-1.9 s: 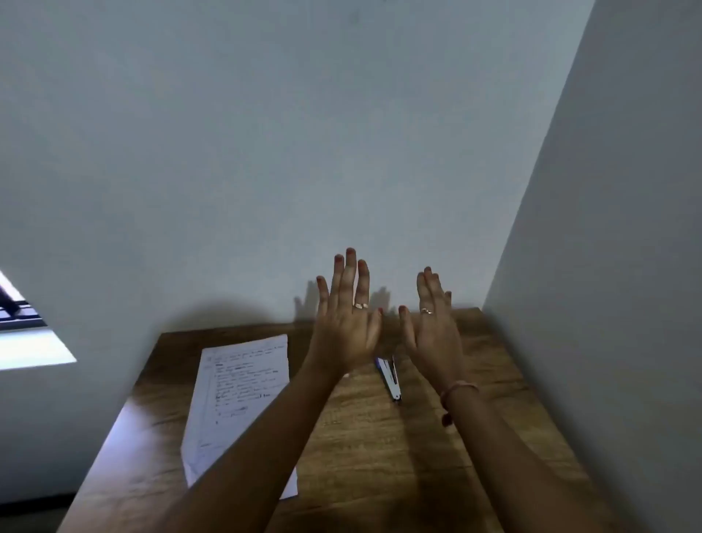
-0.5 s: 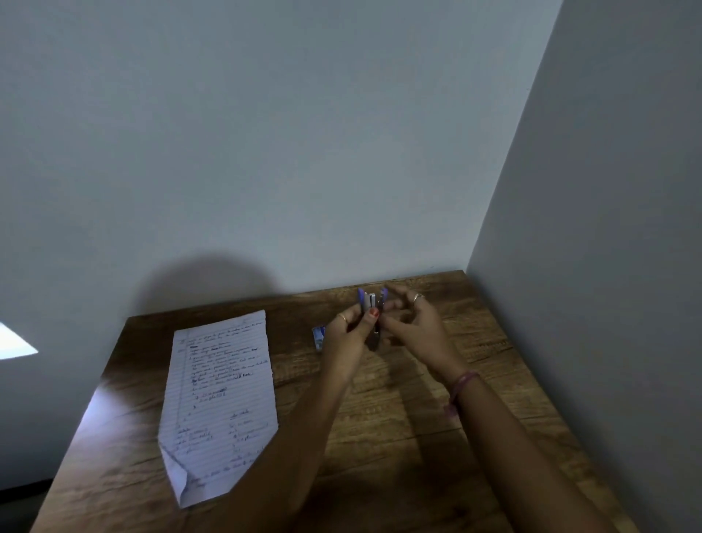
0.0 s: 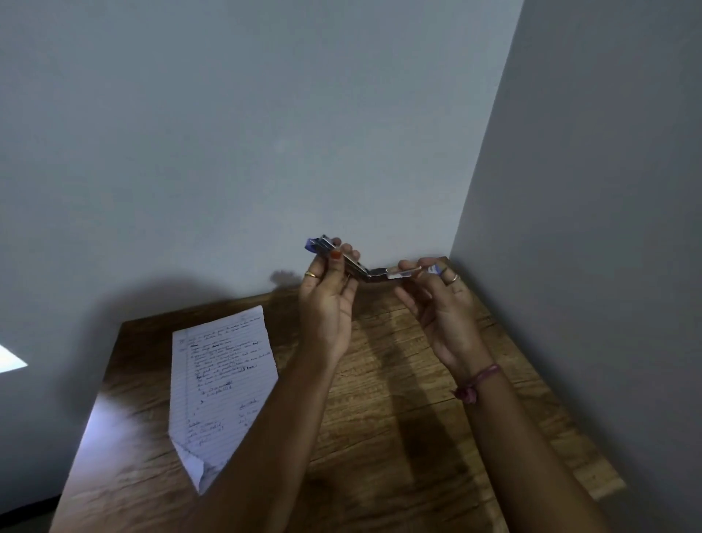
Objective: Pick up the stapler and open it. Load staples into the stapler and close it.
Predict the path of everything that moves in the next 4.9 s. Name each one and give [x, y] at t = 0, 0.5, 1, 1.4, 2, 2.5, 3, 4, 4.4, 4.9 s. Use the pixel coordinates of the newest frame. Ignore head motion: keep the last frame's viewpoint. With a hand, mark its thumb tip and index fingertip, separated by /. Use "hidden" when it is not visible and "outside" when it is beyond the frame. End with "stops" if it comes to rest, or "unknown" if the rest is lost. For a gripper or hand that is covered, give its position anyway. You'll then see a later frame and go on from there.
blue and silver stapler: [370, 274] [356, 294] [367, 305] [360, 271] [375, 309] [393, 291] [387, 335] [380, 342] [377, 344] [373, 337]
left hand: [339, 256]/[343, 242] [340, 276]/[338, 256] [355, 275]/[368, 259] [356, 266]/[359, 253] [341, 257]/[354, 254] [323, 276]/[344, 283] [384, 312]/[405, 310] [386, 321]/[396, 326] [385, 322]/[391, 327] [380, 316]/[388, 317]
right hand: [415, 273]/[419, 264] [394, 282]/[389, 266] [370, 276]/[364, 260] [364, 274]/[365, 265] [382, 272]/[381, 265] [446, 238]/[445, 234] [411, 264]/[401, 254] [395, 300]/[389, 295] [391, 313]/[389, 305] [399, 302]/[386, 287]

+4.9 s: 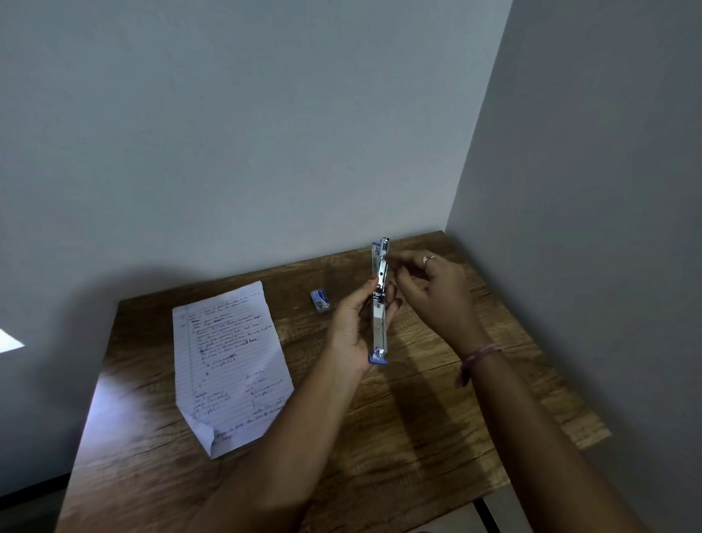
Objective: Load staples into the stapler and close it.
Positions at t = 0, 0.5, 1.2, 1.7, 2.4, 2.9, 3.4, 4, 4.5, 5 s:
blue and silver stapler: [380, 300] [386, 308] [377, 330] [374, 360] [377, 343] [381, 344] [377, 330] [380, 341] [371, 328] [357, 338]
left hand: [383, 283]/[391, 284] [387, 287]/[392, 290] [375, 304]/[383, 308] [376, 345]/[383, 348] [375, 337]/[385, 333] [377, 329]/[385, 327] [368, 326]/[368, 323] [361, 340]/[368, 328] [360, 325]/[362, 319] [352, 329]/[367, 331]
right hand: [401, 269]/[389, 255] [399, 270]/[389, 261] [382, 313]/[383, 307] [381, 338]/[376, 330] [402, 327]/[394, 314] [397, 323]/[389, 308] [405, 346]/[397, 340] [411, 347]/[403, 341] [408, 343]/[405, 332] [367, 345]/[370, 319]

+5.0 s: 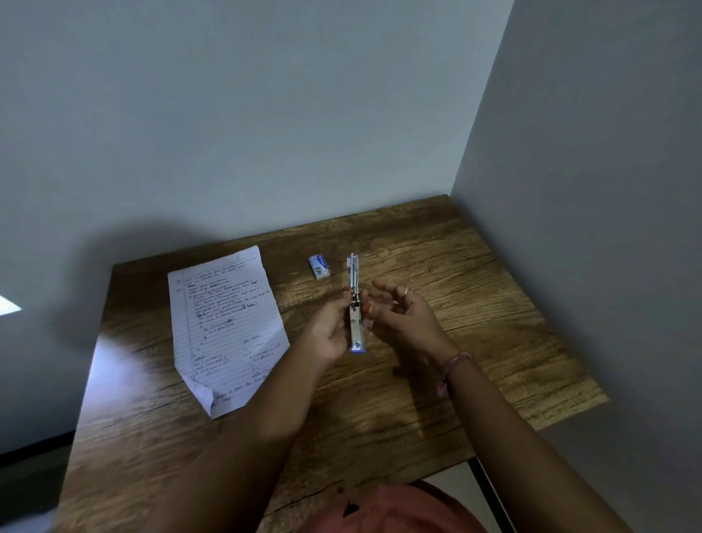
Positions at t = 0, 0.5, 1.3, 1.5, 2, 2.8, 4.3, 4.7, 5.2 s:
blue and silver stapler: [355, 303] [356, 283] [387, 275] [369, 275] stops
small blue staple box: [319, 266] [319, 266] [319, 266] [316, 276] [337, 298] [321, 311] [304, 307] [318, 306] [320, 303]
left hand: [352, 295]/[367, 297] [350, 287]/[357, 279] [338, 279]/[322, 256] [330, 281]/[319, 267] [344, 310]/[330, 281] [326, 324]/[317, 289] [305, 316]/[300, 278] [306, 315]/[298, 276] [307, 314]/[305, 288]
right hand: [367, 311]/[370, 285] [370, 300]/[367, 293] [412, 288]/[409, 285] [420, 286]/[417, 284] [372, 286]/[370, 279] [329, 308]/[327, 314] [306, 301]/[300, 292] [321, 285]/[322, 284] [353, 284]/[351, 279]

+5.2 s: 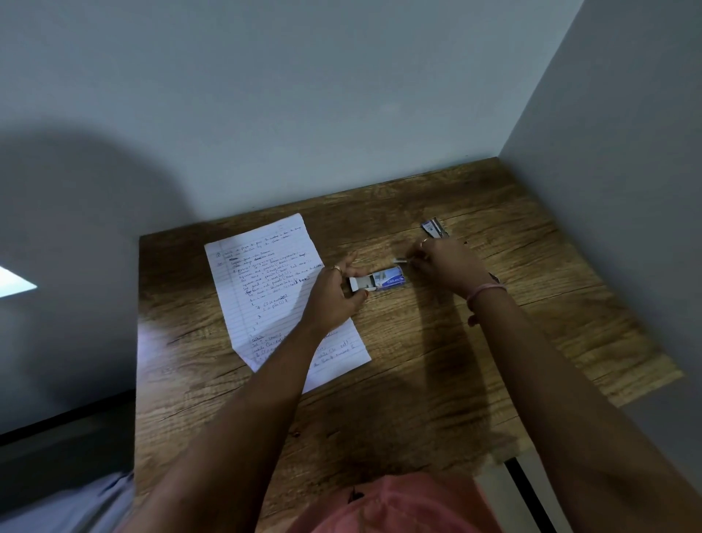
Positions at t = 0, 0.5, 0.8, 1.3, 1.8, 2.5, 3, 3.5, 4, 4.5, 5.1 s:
blue and silver stapler: [437, 231] [437, 231] [437, 231] [437, 231] [437, 231] [437, 231] [437, 231] [437, 231] [437, 231] [486, 249] [483, 255]
small blue staple box: [380, 279] [380, 279] [377, 280] [365, 284] [380, 282] [376, 281] [372, 278] [364, 268] stops
silver strip of staples: [400, 262] [398, 261] [398, 261] [398, 261] [398, 261] [398, 261] [398, 261] hidden hidden hidden [497, 261]
left hand: [365, 291]/[361, 262] [365, 292]/[359, 262] [363, 295]/[351, 248] [364, 295]/[350, 247] [363, 296]/[364, 253] [358, 283]/[354, 272] [363, 281]/[355, 270] [362, 263]/[342, 257] [446, 263]/[431, 256] [469, 238]/[445, 236] [456, 271]/[459, 257]
right hand: [415, 258]/[409, 252] [436, 307]/[432, 295] [397, 281]/[397, 271] [364, 284]/[356, 269] [405, 266]/[396, 255] [391, 279]/[390, 269] [397, 272]/[395, 266] [401, 260]/[398, 255] [486, 256]/[479, 249] [498, 260]/[489, 253] [494, 274]/[494, 262]

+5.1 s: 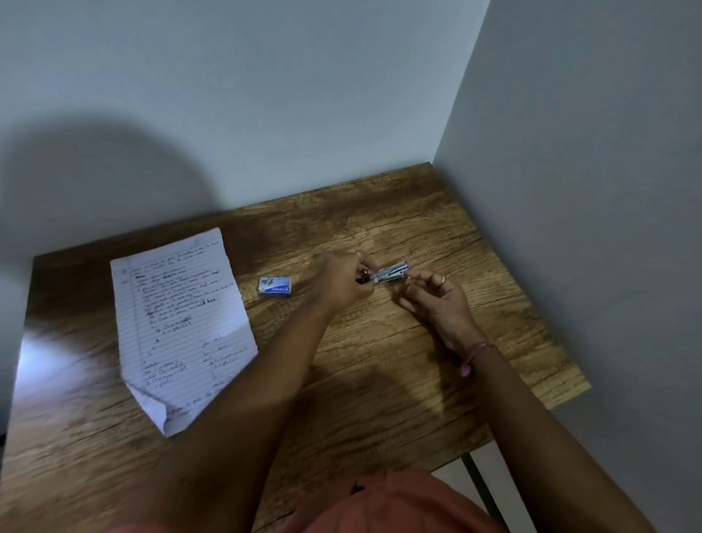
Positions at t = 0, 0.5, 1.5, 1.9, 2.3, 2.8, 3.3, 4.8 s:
blue and silver stapler: [371, 276] [357, 290] stops
left hand: [371, 285]/[375, 271] [359, 296]/[363, 283] [358, 294]/[362, 282] [356, 293]/[361, 283] [356, 293]/[360, 282] [358, 289]/[362, 282] [354, 286]/[360, 277] [350, 305]/[343, 254]
right hand: [404, 289]/[405, 276] [408, 290]/[406, 279] [387, 297]/[383, 281] [387, 295]/[382, 279] [386, 297]/[378, 275] [396, 298]/[378, 286] [405, 293]/[388, 285] [399, 302]/[408, 265]

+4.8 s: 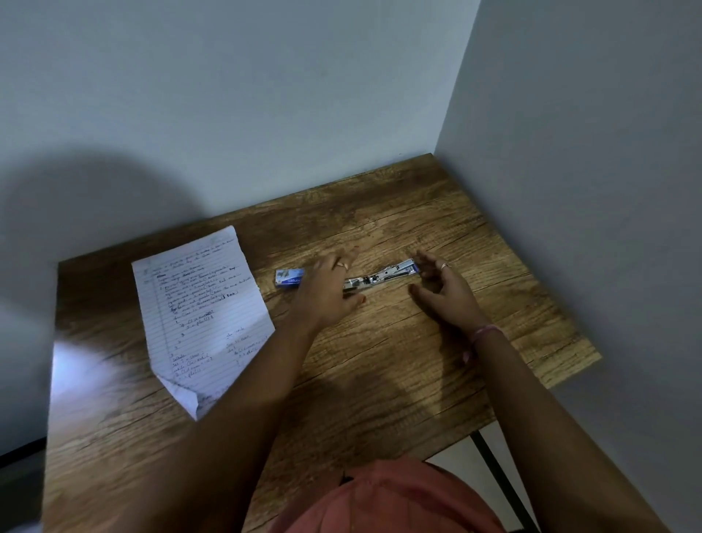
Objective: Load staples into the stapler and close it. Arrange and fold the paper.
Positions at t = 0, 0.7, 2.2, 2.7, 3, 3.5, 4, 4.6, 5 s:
blue and silver stapler: [370, 279] [368, 285] [394, 287] [378, 289] [369, 290] [343, 293] [335, 270] [340, 280] [343, 287]
left hand: [364, 292]/[355, 243] [335, 292]/[320, 275] [388, 276]/[391, 275] [374, 275]/[373, 277] [359, 282]/[369, 281] [312, 293]/[322, 292] [234, 299]/[243, 296] [191, 295]/[201, 296] [158, 295]/[166, 305]
right hand: [411, 287]/[418, 251] [416, 290]/[412, 268] [398, 250]/[367, 265] [378, 254]/[354, 268] [371, 253]/[349, 265] [339, 257]/[330, 276] [322, 269]/[340, 271] [311, 263]/[335, 250] [253, 273]/[256, 267]

